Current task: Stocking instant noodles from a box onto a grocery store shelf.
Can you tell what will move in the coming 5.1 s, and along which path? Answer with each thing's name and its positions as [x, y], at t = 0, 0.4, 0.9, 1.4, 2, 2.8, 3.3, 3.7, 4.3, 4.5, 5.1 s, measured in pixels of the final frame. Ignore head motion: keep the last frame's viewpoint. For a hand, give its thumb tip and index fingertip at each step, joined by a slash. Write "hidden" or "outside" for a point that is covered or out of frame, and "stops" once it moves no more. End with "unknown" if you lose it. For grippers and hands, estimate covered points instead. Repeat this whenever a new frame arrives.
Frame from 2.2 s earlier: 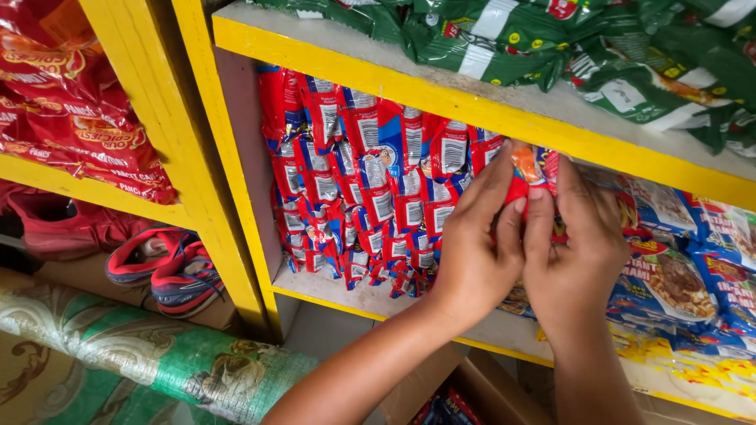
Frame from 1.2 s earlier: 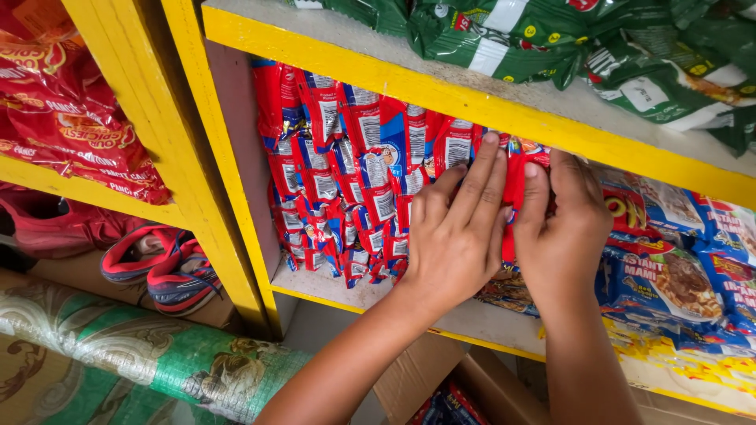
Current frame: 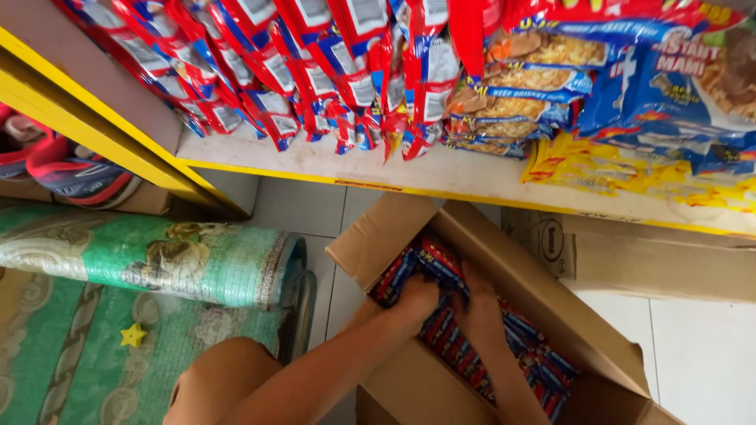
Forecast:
red Ho-Mi noodle packet: [438, 262] [439, 265] [472, 284] [557, 176] outside outside outside stops
red Ho-Mi noodle packet: hidden hidden hidden hidden hidden hidden hidden hidden [426, 265] [430, 262] [475, 268]
left hand: [441, 285]/[441, 281] [449, 282]/[447, 285] [466, 307]/[424, 268] [536, 284]/[521, 201] outside outside [426, 169]/[431, 113] [410, 274]/[410, 264] [423, 293]/[415, 293] [421, 296]/[411, 277] [454, 260]/[449, 245]
right hand: [456, 295]/[466, 263] [459, 303]/[460, 276] [491, 303]/[485, 296] [534, 263]/[572, 207] outside outside [527, 118]/[611, 36] [449, 271]/[460, 245] [438, 285]/[437, 276] [440, 281]/[439, 272] [506, 262]/[496, 253]

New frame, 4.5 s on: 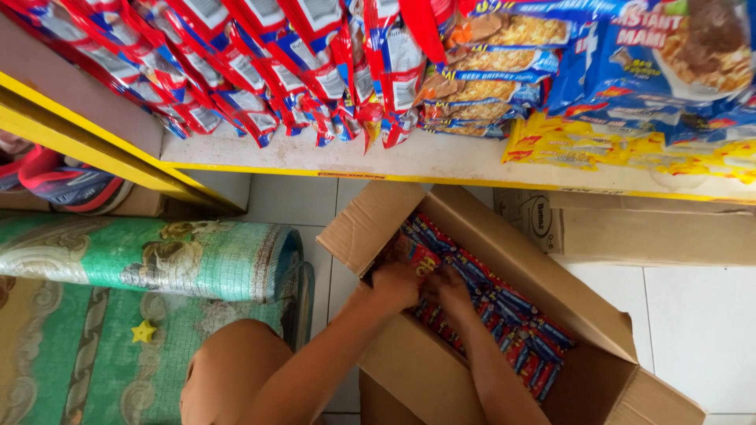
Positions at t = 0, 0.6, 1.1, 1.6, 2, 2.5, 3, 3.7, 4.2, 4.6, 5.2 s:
red Ho-Mi noodle packet: [418, 259] [461, 266] [619, 48] outside outside outside outside hidden hidden hidden hidden
open cardboard box of noodles: [490, 316] [490, 316] [490, 316] [490, 316] [490, 316] [490, 316] [477, 330] [502, 361] [561, 403] [609, 405] [695, 381]
left hand: [411, 294]/[401, 275] [437, 260]/[433, 243] [544, 112]/[497, 55] [523, 41]/outside [535, 33]/outside [483, 241]/[503, 200] [379, 250]/[354, 213] [391, 287]/[379, 285] [444, 344]/[438, 349] [483, 350]/[476, 356] [586, 338]/[576, 341]
right hand: [430, 277]/[429, 268] [492, 257]/[482, 247] [583, 191]/[719, 101] outside outside [606, 185]/[687, 128] [544, 375]/[592, 357] [624, 403]/[648, 400] outside/[638, 410] outside outside/[696, 407]

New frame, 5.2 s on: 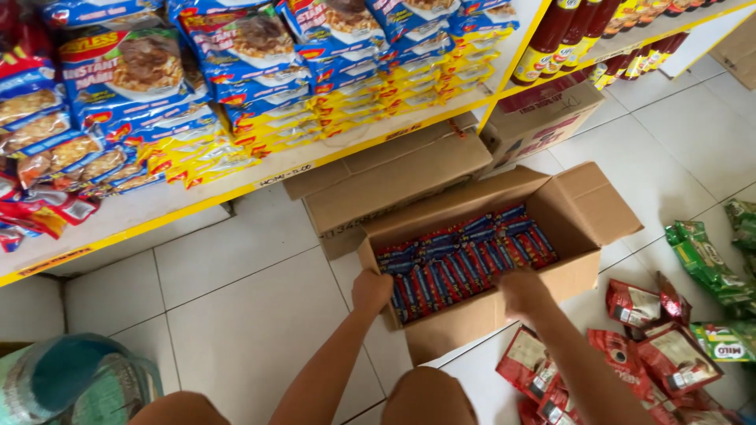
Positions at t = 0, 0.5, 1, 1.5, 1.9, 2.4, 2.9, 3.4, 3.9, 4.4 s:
open cardboard box of noodles: [470, 266] [473, 251] [472, 247] [476, 234] [471, 244] [469, 245] [471, 254] stops
red Ho-Mi noodle packet: hidden hidden hidden hidden hidden hidden hidden [411, 264] [416, 273] [433, 280]
left hand: [386, 279]/[386, 286] [391, 262]/[367, 260] [385, 257]/[363, 250] [407, 248]/[375, 227] [420, 276]/[413, 274] [419, 272]/[416, 275] [419, 276]/[414, 273] [412, 273]/[402, 268] [420, 275]/[415, 273] [427, 279]/[413, 271]
right hand: [506, 314]/[501, 285] [495, 306]/[501, 297] [499, 302]/[500, 300] [510, 296]/[492, 289] [501, 294]/[486, 288] [498, 297]/[485, 294] [464, 298]/[456, 274] [424, 260]/[423, 247] [421, 263]/[422, 262] [436, 275]/[444, 272]

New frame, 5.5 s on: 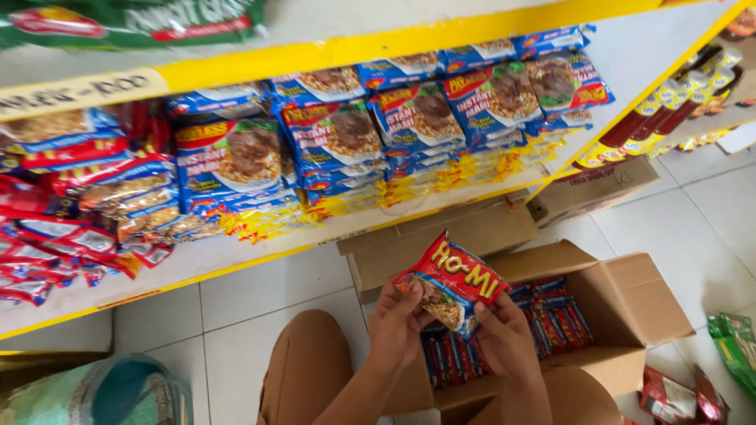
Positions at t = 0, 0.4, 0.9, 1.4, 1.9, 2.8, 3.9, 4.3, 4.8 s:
red Ho-Mi noodle packet: [451, 283] [437, 269] [384, 259] [307, 260] [214, 237] [113, 167] [97, 147] stops
left hand: [418, 286]/[415, 276] [387, 274]/[388, 271] [319, 269]/[321, 263] [241, 291]/[245, 272] [164, 292]/[143, 266] [67, 166]/[21, 148] [306, 288]/[282, 253] [446, 324]/[445, 309] [450, 342]/[447, 343]
right hand: [479, 303]/[475, 279] [479, 278]/[468, 258] [427, 267]/[420, 239] [344, 282]/[341, 245] [234, 295]/[256, 199] [73, 148]/[76, 112] [371, 243]/[385, 213] [481, 301]/[490, 285] [468, 328]/[459, 319]

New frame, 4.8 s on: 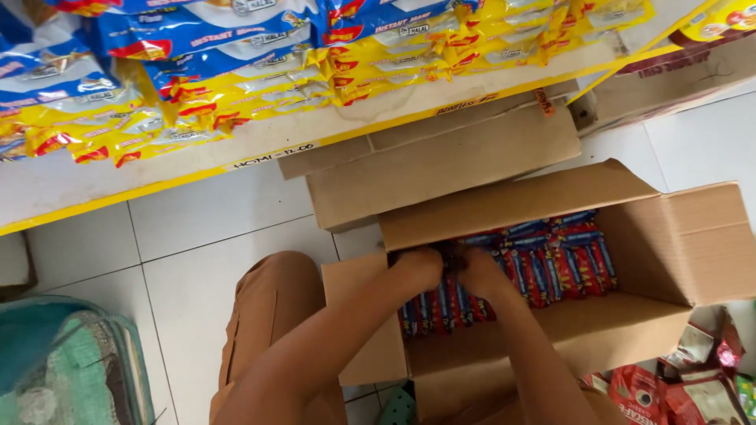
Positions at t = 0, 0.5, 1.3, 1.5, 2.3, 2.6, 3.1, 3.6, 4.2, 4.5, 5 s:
red Ho-Mi noodle packet: [450, 257] [440, 269] [454, 274] [417, 281] hidden hidden hidden hidden hidden hidden hidden
left hand: [434, 275]/[432, 274] [432, 275]/[435, 264] [412, 303]/[428, 262] [366, 318]/[370, 280] unknown
right hand: [458, 263]/[448, 251] [450, 280]/[443, 268] [479, 306]/[482, 264] [453, 315]/[459, 265] unknown

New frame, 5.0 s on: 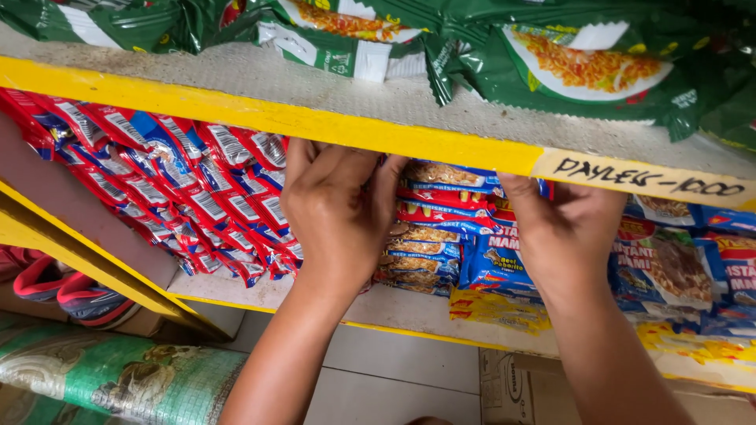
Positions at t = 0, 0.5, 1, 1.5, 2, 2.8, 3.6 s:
left hand: [400, 156]/[392, 136] [399, 193]/[363, 163] [407, 370]/[364, 308] outside/[545, 410] outside outside outside
right hand: [507, 169]/[536, 141] [533, 192]/[550, 163] [593, 344]/[601, 294] outside outside outside outside

